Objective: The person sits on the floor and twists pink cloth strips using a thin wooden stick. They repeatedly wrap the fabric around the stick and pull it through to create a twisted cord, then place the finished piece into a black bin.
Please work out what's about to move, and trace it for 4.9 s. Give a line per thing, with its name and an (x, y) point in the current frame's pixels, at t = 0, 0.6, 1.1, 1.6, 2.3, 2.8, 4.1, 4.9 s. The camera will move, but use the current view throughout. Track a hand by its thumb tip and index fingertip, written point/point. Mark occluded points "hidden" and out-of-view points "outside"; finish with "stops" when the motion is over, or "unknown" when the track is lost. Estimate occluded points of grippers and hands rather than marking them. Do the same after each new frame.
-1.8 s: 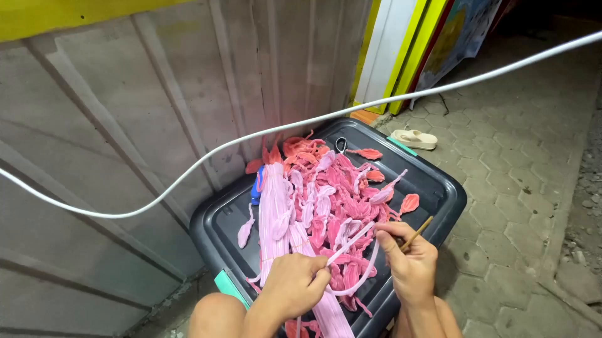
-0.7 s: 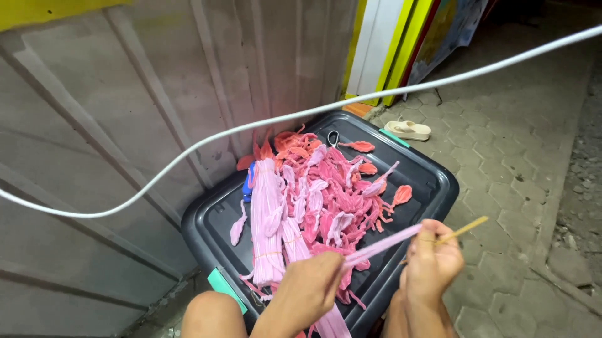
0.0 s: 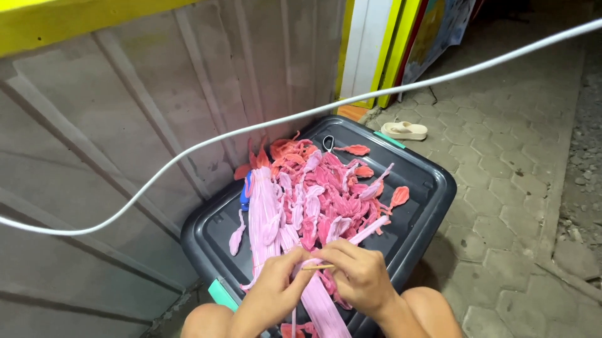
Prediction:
thin wooden stick: (320, 268) (312, 245) (302, 282) (332, 243) (339, 260) hidden hidden hidden
light pink fuzzy strip piece: (343, 246) (306, 262) (327, 263) (312, 265) (314, 252) (296, 247) (317, 263) (323, 257)
left hand: (316, 264)/(315, 272) (294, 274)/(294, 278) (301, 275)/(310, 280) (303, 264)/(308, 265) (303, 256)/(300, 256) (287, 236)/(286, 240) (308, 267)/(307, 269) (322, 259)/(319, 264)
right hand: (339, 265)/(316, 254) (311, 267)/(320, 280) (315, 274)/(304, 269) (316, 261)/(316, 274) (330, 251)/(324, 247) (312, 252)/(307, 250) (315, 272)/(317, 285) (334, 307)/(337, 320)

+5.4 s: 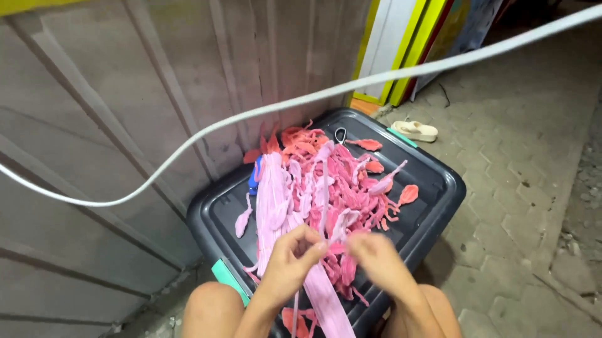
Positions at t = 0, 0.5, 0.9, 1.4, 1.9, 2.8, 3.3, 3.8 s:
thin wooden stick: hidden hidden hidden (330, 238) (311, 228) stops
light pink fuzzy strip piece: (326, 244) (336, 254) (336, 265) (333, 253) (321, 240) (322, 241) (321, 242) (318, 238)
left hand: (328, 244)/(320, 249) (327, 247)/(319, 250) (329, 251)/(319, 255) (327, 240)/(323, 245) (309, 230)/(308, 236) (307, 232)/(307, 236) (306, 231)/(308, 233) (302, 226)/(300, 234)
right hand: (349, 243)/(354, 258) (353, 268)/(354, 282) (354, 278)/(350, 295) (339, 264)/(339, 289) (332, 252)/(334, 257) (331, 256)/(335, 257) (331, 256)/(335, 257) (331, 249)/(331, 249)

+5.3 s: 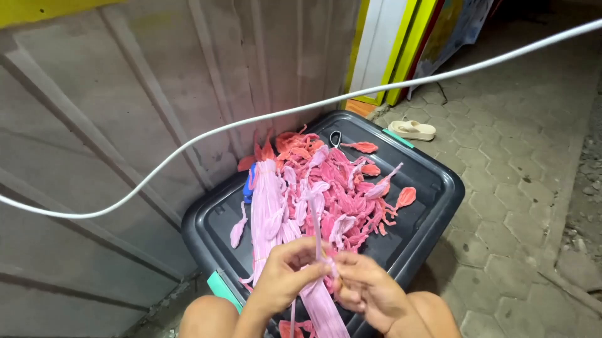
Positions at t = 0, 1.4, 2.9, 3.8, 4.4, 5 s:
thin wooden stick: (329, 263) (320, 242) hidden (324, 303) (328, 294) (339, 306)
light pink fuzzy strip piece: (328, 266) (330, 251) (336, 267) (344, 303) (342, 297) (356, 307)
left hand: (331, 268)/(332, 251) (330, 256)/(330, 257) (325, 282)/(321, 284) (330, 290)/(323, 296) (324, 284)/(329, 286) (345, 303)/(330, 309)
right hand: (335, 269)/(331, 268) (333, 260)/(330, 252) (349, 264)/(357, 276) (343, 309)/(361, 317) (339, 299)/(372, 304) (364, 313)/(386, 318)

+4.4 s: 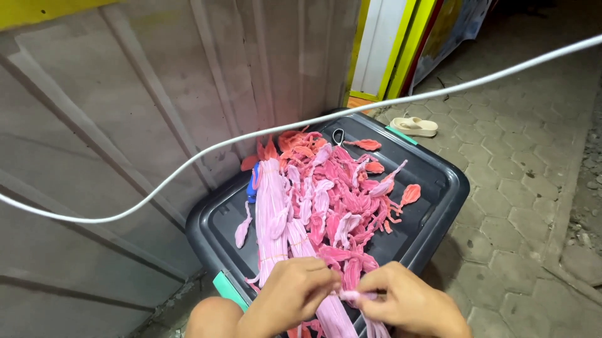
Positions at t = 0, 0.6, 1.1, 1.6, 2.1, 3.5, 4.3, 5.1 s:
thin wooden stick: (337, 293) (349, 305) (335, 239) hidden hidden (320, 241) (310, 247) (306, 207)
light pink fuzzy strip piece: (352, 296) (366, 306) (344, 258) (373, 331) (329, 245) (355, 261) (331, 254) (338, 265)
left hand: (334, 283)/(339, 285) (356, 302)/(340, 309) (337, 252)/(337, 260) (389, 325)/(381, 327) (325, 243)/(329, 251) (326, 249)/(337, 243) (316, 250)/(318, 250) (336, 267)/(331, 276)
right hand: (348, 298)/(381, 302) (374, 312)/(397, 317) (348, 256)/(350, 269) outside/(401, 336) (335, 252)/(329, 239) (343, 261)/(344, 248) (347, 256)/(349, 254) (349, 257)/(348, 257)

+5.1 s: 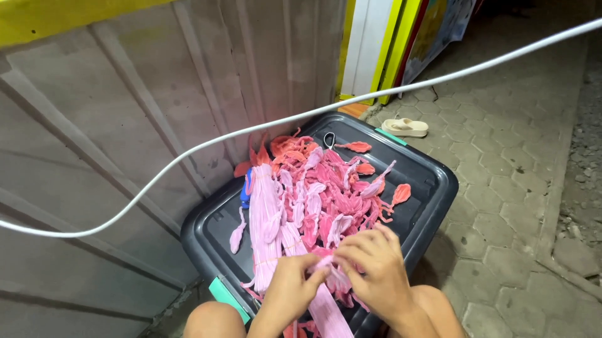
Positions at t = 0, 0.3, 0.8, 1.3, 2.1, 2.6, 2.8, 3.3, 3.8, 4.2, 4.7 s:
thin wooden stick: (296, 211) (295, 199) (309, 207) (281, 200) (277, 214) (268, 209) (262, 204) (264, 206) (256, 208) (265, 204) (305, 209)
light pink fuzzy strip piece: (329, 267) (308, 241) (326, 245) (302, 236) (307, 243) (295, 240) (290, 235) (292, 240) (286, 239) (287, 237) (308, 242)
left hand: (327, 269)/(323, 278) (295, 236)/(297, 250) (318, 250)/(317, 262) (297, 235)/(297, 247) (308, 242)/(292, 261) (294, 237)/(295, 244) (287, 235)/(286, 245) (291, 235)/(286, 251) (286, 235)/(278, 253) (285, 233)/(285, 243) (302, 242)/(291, 262)
right hand: (339, 258)/(338, 258) (348, 251)/(346, 252) (350, 247)/(350, 253) (307, 272)/(311, 289) (314, 262)/(315, 248) (308, 277)/(329, 283) (306, 276)/(322, 273) (303, 270)/(318, 271) (303, 268)/(316, 277) (314, 262)/(317, 247) (327, 262)/(338, 276)

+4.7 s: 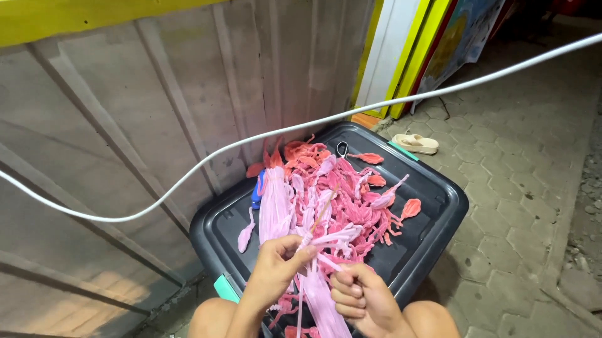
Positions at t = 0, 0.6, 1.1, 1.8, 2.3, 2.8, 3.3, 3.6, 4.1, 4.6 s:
thin wooden stick: (322, 214) (312, 208) (319, 212) (310, 220) (317, 223) (332, 228) (320, 214) (330, 226) (334, 227) (337, 235)
light pink fuzzy strip piece: (322, 247) (323, 243) (331, 248) (329, 253) (329, 254) (330, 262) (322, 252) (328, 261) (319, 260) (321, 261)
left hand: (317, 247)/(304, 265) (308, 240)/(313, 257) (326, 251)/(330, 268) (330, 258)/(312, 277) (329, 262)/(315, 275) (326, 261)/(321, 274) (313, 244)/(309, 259) (320, 255)/(319, 267) (315, 257)/(313, 264) (318, 261)/(307, 273)
right hand: (339, 269)/(349, 284) (345, 257)/(341, 275) (334, 265)/(337, 258) (332, 269)/(331, 269) (349, 262)/(348, 256) (355, 259)/(354, 255) (350, 259)/(349, 265) (359, 256)/(357, 264) (340, 267)/(340, 273) (336, 268)/(337, 274)

